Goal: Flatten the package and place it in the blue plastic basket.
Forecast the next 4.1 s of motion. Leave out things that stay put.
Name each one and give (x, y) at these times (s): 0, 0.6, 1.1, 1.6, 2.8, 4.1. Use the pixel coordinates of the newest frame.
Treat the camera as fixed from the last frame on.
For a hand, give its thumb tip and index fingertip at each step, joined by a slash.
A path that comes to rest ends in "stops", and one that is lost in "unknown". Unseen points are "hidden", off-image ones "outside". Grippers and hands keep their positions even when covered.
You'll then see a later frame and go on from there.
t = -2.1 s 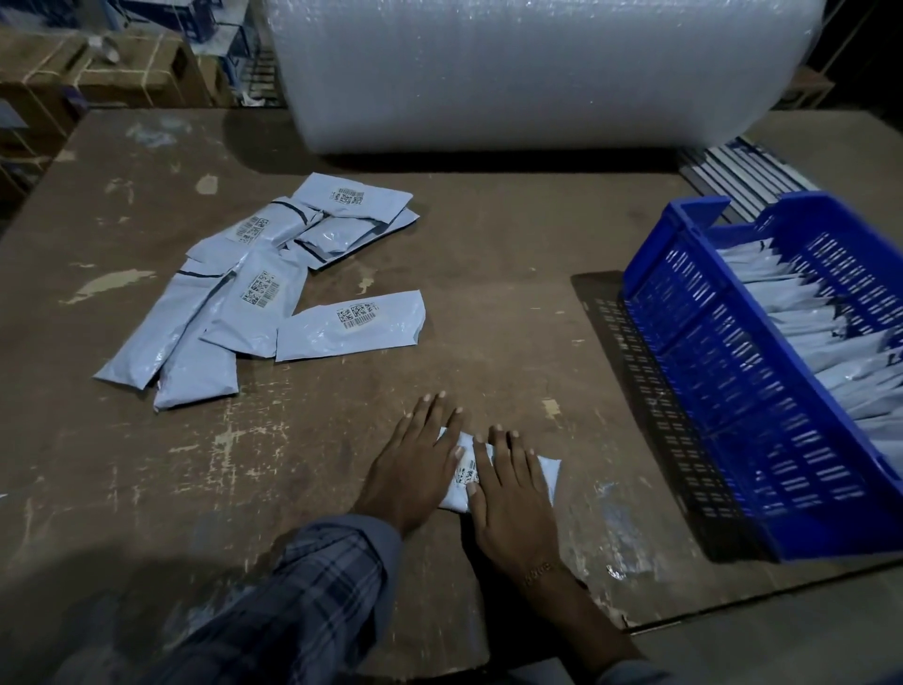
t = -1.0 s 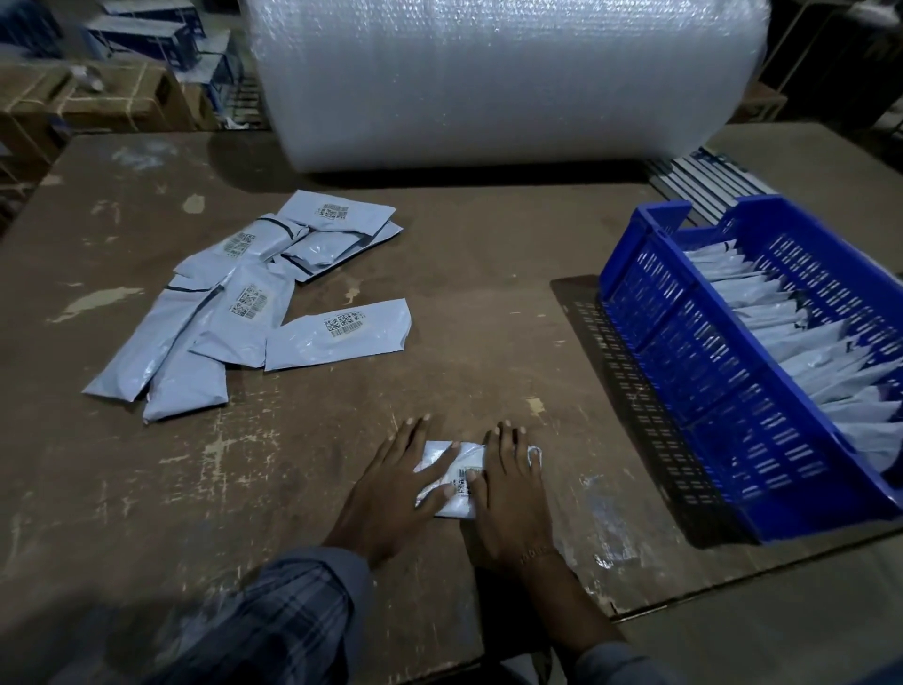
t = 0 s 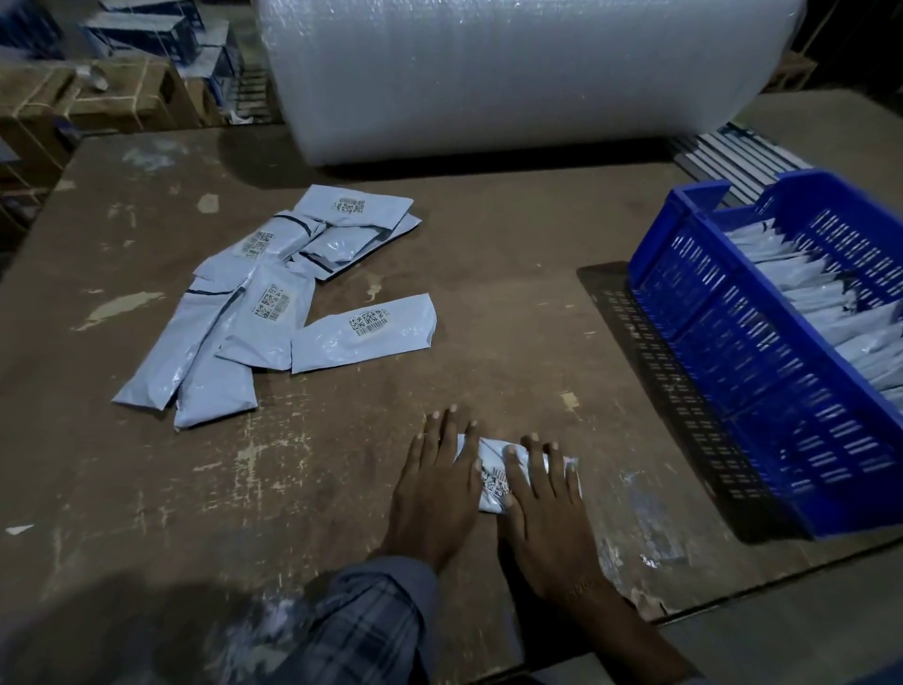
white mailer package with QR label: (494, 477) (493, 479) (499, 480) (514, 495) (798, 319) (877, 423)
left hand: (471, 462)/(468, 423) (477, 468)/(476, 432) (483, 478)/(469, 441) (442, 461)/(431, 440) (751, 328)/(775, 300) outside
right hand: (515, 493)/(515, 451) (516, 474)/(512, 431) (508, 484)/(519, 440) (538, 459)/(556, 469) (825, 343)/(815, 298) outside

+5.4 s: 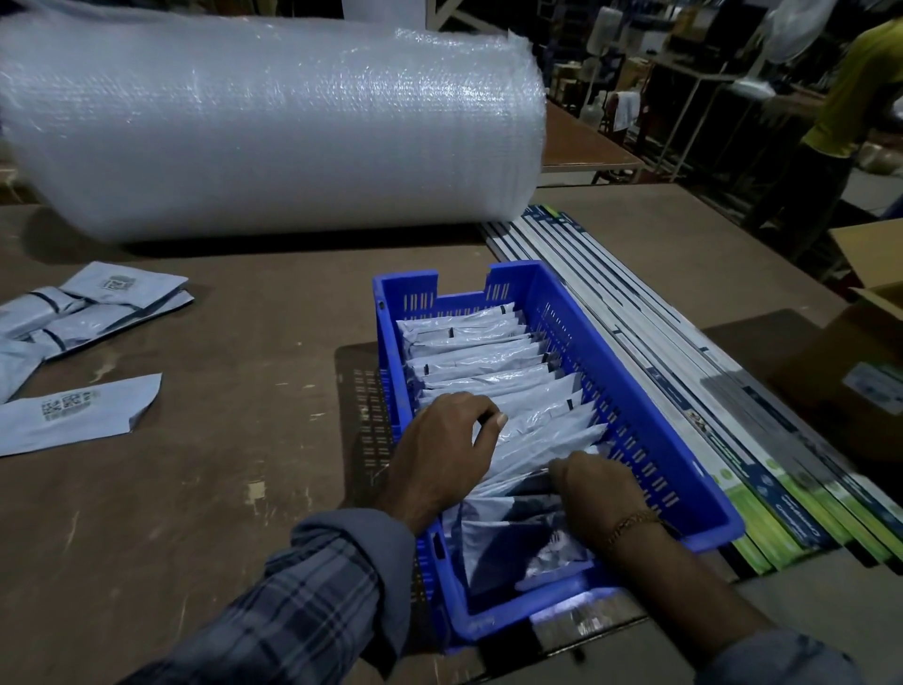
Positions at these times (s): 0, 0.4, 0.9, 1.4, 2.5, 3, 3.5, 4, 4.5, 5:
white mailer package with QR label: (68, 414) (68, 414) (68, 414) (65, 413) (91, 526) (115, 524) (121, 523) (120, 525) (118, 525) (125, 530)
left hand: (500, 411)/(497, 422) (325, 424)/(322, 399) (19, 550)/(7, 538) outside (45, 528)/(67, 487) (91, 526)/(112, 482) (106, 535)/(118, 484) (99, 536)/(117, 489) (92, 516)/(102, 474) (93, 541)/(101, 496)
right hand: (559, 501)/(554, 469) (441, 428)/(459, 401) (130, 457)/(147, 432) (103, 449)/(132, 438) (103, 533)/(151, 484) (136, 533)/(155, 483) (139, 527)/(162, 484) (134, 532)/(156, 496) (132, 526)/(153, 487) (154, 546)/(168, 497)

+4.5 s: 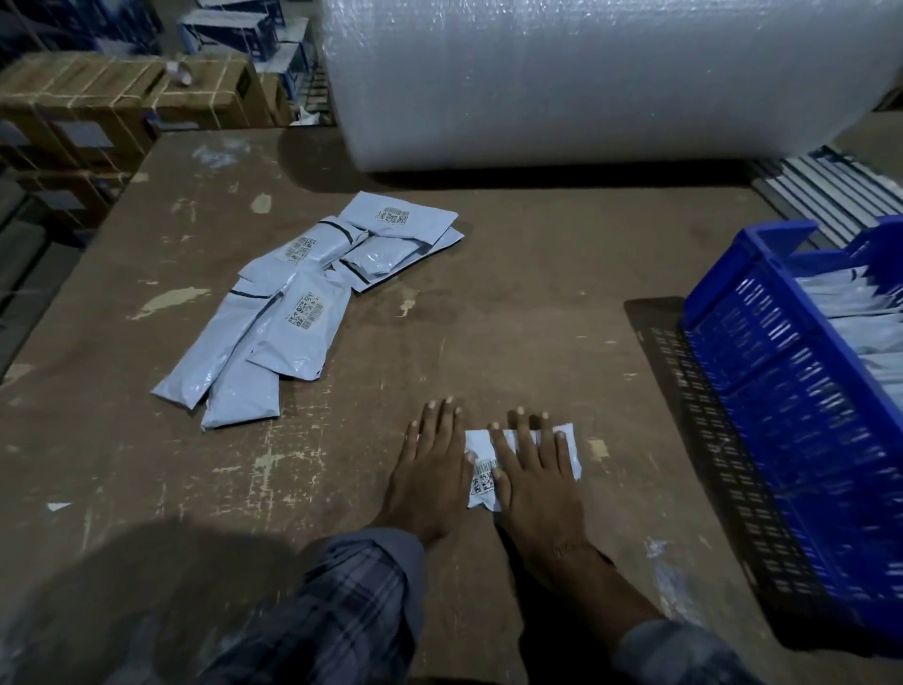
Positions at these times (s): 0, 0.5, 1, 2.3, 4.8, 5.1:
white mailer package with QR label: (487, 465) (490, 469) (690, 424) outside hidden hidden
white mailer package with QR label: (302, 322) (302, 322) (302, 322) hidden (361, 367) (421, 434)
left hand: (465, 453)/(452, 411) (474, 477)/(457, 433) (649, 432)/(642, 424) outside (311, 503)/(200, 453) (319, 496)/(212, 449)
right hand: (504, 468)/(501, 431) (516, 489)/(516, 442) (759, 435)/(742, 410) outside (363, 406)/(366, 410) (369, 493)/(381, 498)

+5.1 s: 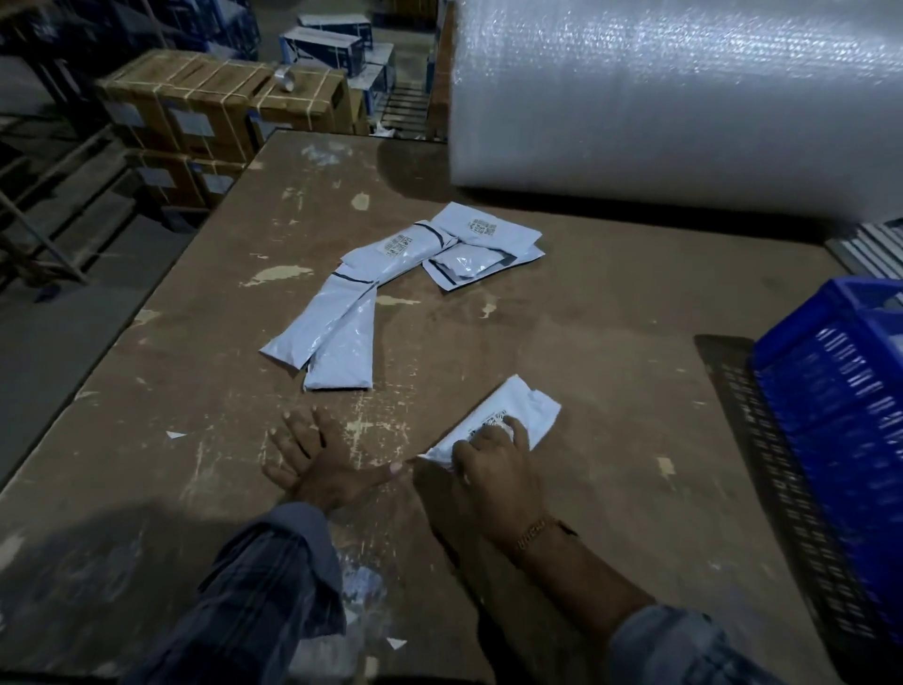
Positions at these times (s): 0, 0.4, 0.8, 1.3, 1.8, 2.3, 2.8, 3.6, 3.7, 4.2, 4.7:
white mailer package with QR label: (494, 425) (488, 457) (488, 463) (487, 465) (490, 465) (491, 466) (483, 463) (657, 410) (753, 408) outside outside
left hand: (409, 461)/(314, 405) (430, 458)/(419, 418) (470, 463)/(463, 423) (468, 463)/(466, 423) (469, 460)/(465, 420) (472, 464)/(465, 423) (457, 449)/(441, 408) (621, 410)/(648, 405) (708, 402)/(733, 401) outside outside
right hand: (458, 464)/(468, 471) (502, 465)/(513, 418) (508, 456)/(516, 418) (507, 458)/(500, 424) (519, 444)/(514, 415) (514, 450)/(513, 416) (508, 449)/(514, 420) (709, 434)/(700, 414) (805, 437)/(800, 414) outside outside

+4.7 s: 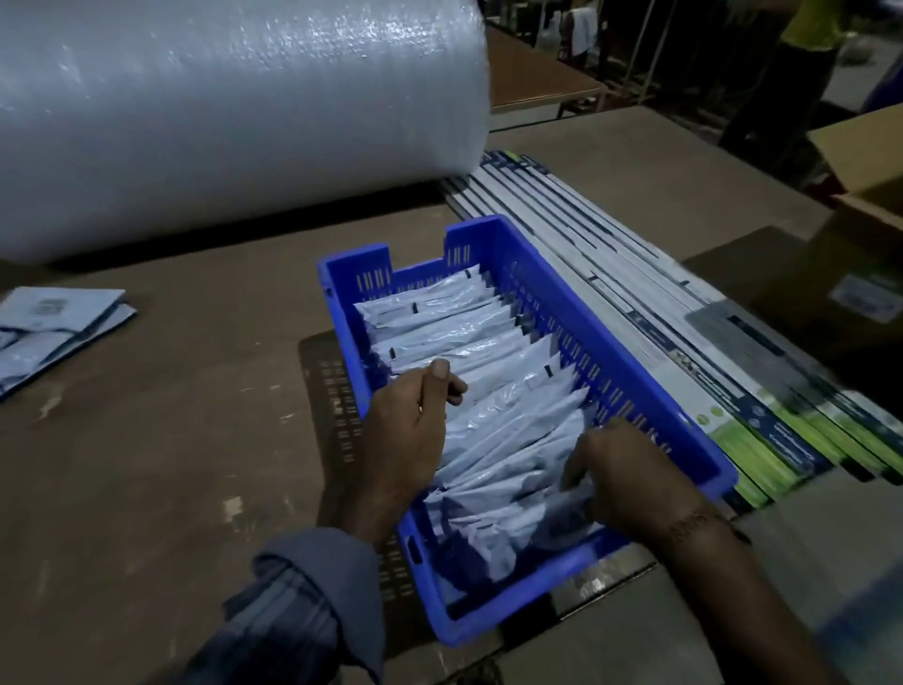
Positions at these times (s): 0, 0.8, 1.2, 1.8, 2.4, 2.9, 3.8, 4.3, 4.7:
white mailer package with yellow-marked label: outside outside outside outside outside (26, 594) (65, 582) (59, 586) (59, 588)
left hand: (433, 360)/(463, 390) (349, 384)/(361, 372) (42, 530)/(46, 511) outside outside outside (20, 580)/(31, 534) (18, 580)/(11, 538) (14, 590)/(14, 539)
right hand: (577, 506)/(552, 480) (492, 461)/(506, 440) (211, 465)/(217, 468) outside (26, 563)/(21, 543) (44, 586)/(87, 552) (85, 561)/(80, 526) (73, 578)/(75, 539) (77, 581)/(81, 540)

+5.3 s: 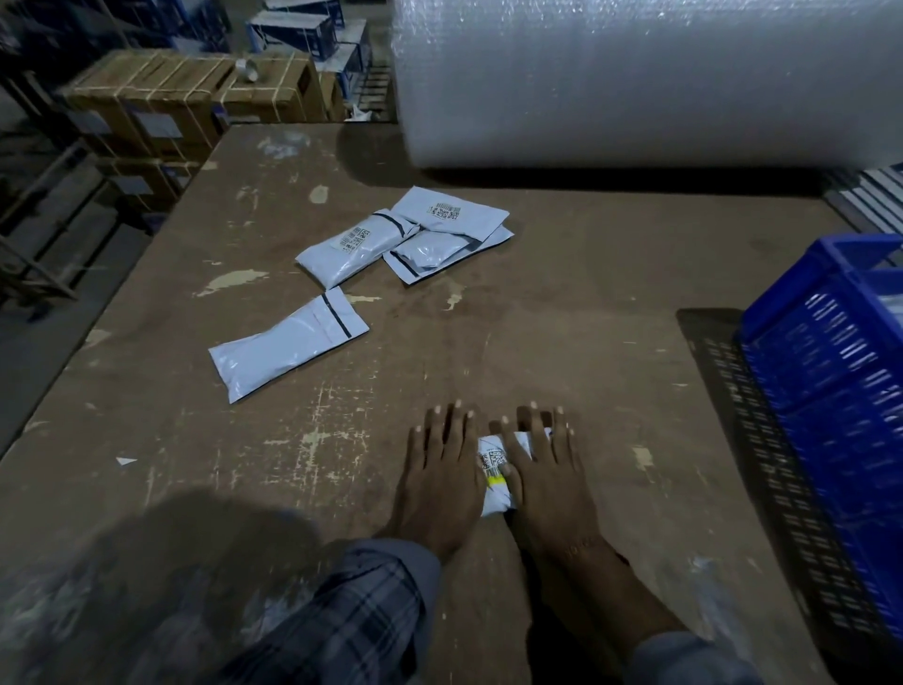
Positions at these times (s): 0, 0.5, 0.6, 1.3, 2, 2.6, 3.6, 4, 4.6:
white mailer package with yellow-marked label: (495, 472) (498, 469) (496, 468) (615, 468) outside outside outside outside outside
left hand: (472, 463)/(462, 419) (478, 469)/(467, 426) (480, 473)/(465, 433) (575, 456)/(581, 450) outside outside outside outside outside
right hand: (515, 465)/(512, 432) (519, 474)/(510, 437) (514, 456)/(509, 435) (661, 482)/(664, 454) outside outside outside outside outside

